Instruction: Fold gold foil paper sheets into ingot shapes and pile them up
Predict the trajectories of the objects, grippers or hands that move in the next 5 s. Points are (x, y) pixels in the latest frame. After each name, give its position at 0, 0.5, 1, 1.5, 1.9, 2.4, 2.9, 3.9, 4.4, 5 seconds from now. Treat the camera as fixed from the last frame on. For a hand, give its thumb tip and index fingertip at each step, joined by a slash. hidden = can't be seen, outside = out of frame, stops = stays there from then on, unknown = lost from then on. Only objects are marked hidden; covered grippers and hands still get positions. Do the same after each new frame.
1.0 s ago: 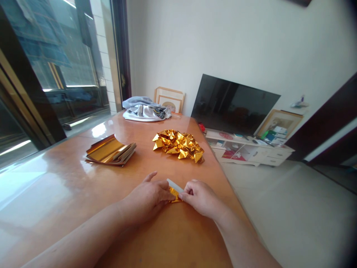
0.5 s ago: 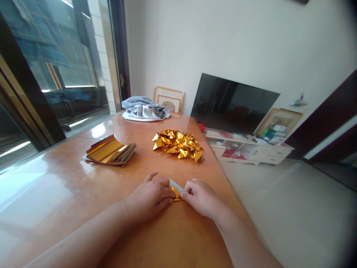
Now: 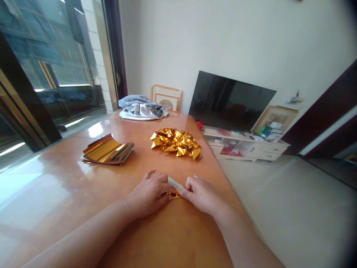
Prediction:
left hand: (171, 196)/(175, 197) (171, 197)/(176, 197) (166, 195)/(176, 198) (166, 196)/(175, 199) (165, 196)/(177, 198) (167, 197)/(176, 198) (170, 197)/(176, 198) (169, 193)/(175, 196) (167, 190)/(171, 191) (168, 192)/(174, 195)
right hand: (181, 191)/(189, 192) (190, 188)/(192, 190) (175, 214)/(175, 201) (166, 225)/(172, 205) (158, 248)/(166, 207) (174, 224)/(173, 208) (183, 215)/(190, 210) (185, 191)/(185, 191) (184, 190)/(184, 192) (183, 190)/(183, 196)

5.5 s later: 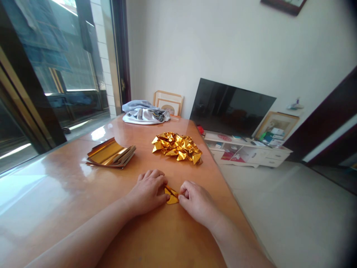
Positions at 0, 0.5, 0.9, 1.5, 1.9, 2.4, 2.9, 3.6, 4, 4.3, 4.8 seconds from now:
folded gold foil paper: (172, 197) (171, 197) (169, 193) (167, 207) outside hidden hidden hidden hidden hidden hidden
left hand: (168, 196)/(168, 186) (169, 186)/(167, 183) (167, 185)/(164, 177) (166, 201)/(166, 194) outside unknown
right hand: (184, 196)/(184, 196) (183, 196)/(181, 194) (178, 195)/(177, 198) (176, 210)/(181, 212) outside unknown

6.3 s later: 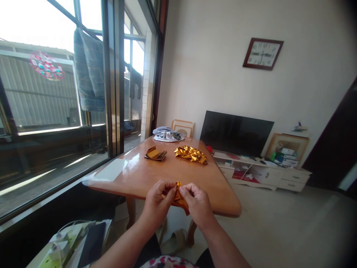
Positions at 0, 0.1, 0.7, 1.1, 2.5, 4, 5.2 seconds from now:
folded gold foil paper: (178, 197) (178, 197) (176, 193) (176, 194) (174, 202) (178, 204) (183, 186)
left hand: (175, 190)/(175, 189) (175, 190)/(175, 189) (175, 188)/(173, 189) (176, 187)/(174, 191) (174, 186)/(172, 191) (178, 199)/(177, 201) (182, 188)/(183, 189)
right hand: (182, 188)/(181, 194) (182, 189)/(180, 195) (180, 191)/(178, 196) (180, 192)/(179, 198) (177, 193)/(178, 200) (183, 199)/(181, 202) (190, 186)/(186, 183)

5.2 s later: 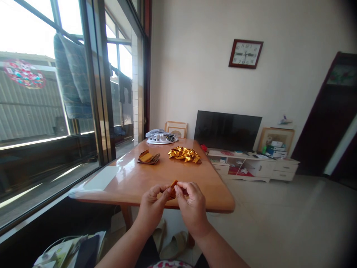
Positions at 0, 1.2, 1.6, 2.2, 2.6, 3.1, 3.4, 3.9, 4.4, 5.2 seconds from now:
folded gold foil paper: (173, 188) (175, 189) (174, 190) (174, 196) (177, 199) (175, 202) (175, 202) (175, 202) (174, 204) (173, 200)
left hand: (172, 190)/(174, 191) (175, 194)/(176, 191) (173, 194)/(175, 193) (173, 193)/(174, 198) (175, 195)/(175, 199) (176, 195)/(174, 201) (176, 196)/(174, 202) (176, 197)/(174, 203) (174, 199)/(177, 198) (168, 200)/(169, 206)
right hand: (180, 188)/(177, 185) (180, 188)/(179, 189) (178, 188)/(178, 190) (184, 184)/(183, 187) (177, 189)/(178, 191) (180, 188)/(180, 193) (181, 189)/(180, 195) (181, 189)/(181, 195) (180, 191)/(180, 197) (183, 188)/(180, 192)

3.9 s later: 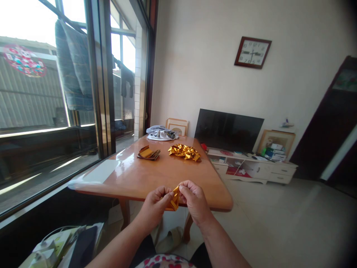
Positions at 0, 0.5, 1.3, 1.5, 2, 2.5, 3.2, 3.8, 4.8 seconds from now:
folded gold foil paper: (175, 199) (174, 200) (172, 196) (172, 195) (173, 191) (172, 192) (170, 189) stops
left hand: (176, 193)/(173, 200) (174, 196)/(177, 195) (168, 196)/(169, 202) (166, 195)/(165, 203) (165, 193)/(168, 194) (165, 195)/(167, 199) (164, 191)/(164, 186) (161, 191)/(163, 186) (164, 194)/(165, 184)
right hand: (181, 186)/(181, 192) (180, 187)/(180, 193) (183, 185)/(180, 189) (184, 184)/(180, 189) (184, 184)/(183, 185) (181, 190)/(181, 188) (177, 194)/(176, 191) (177, 192)/(175, 188) (175, 192)/(171, 185)

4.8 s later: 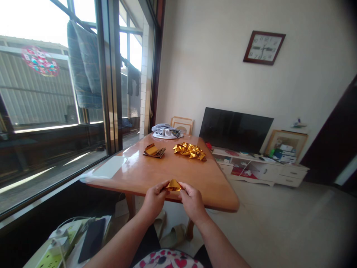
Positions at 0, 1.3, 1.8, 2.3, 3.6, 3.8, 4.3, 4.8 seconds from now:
folded gold foil paper: (174, 186) (173, 187) (173, 189) (174, 189) (174, 193) (174, 194) (173, 197) (173, 188)
left hand: (170, 190)/(171, 181) (169, 192)/(171, 185) (168, 192)/(172, 186) (169, 193)/(173, 187) (166, 190)/(171, 195) (167, 190)/(170, 197) (167, 193)/(170, 200) (167, 185)/(171, 186)
right hand: (181, 190)/(176, 183) (182, 190)/(178, 188) (181, 190)/(179, 190) (183, 190)/(182, 189) (185, 188)/(182, 188) (182, 193)/(178, 189) (181, 192)/(176, 187) (183, 188)/(180, 184)

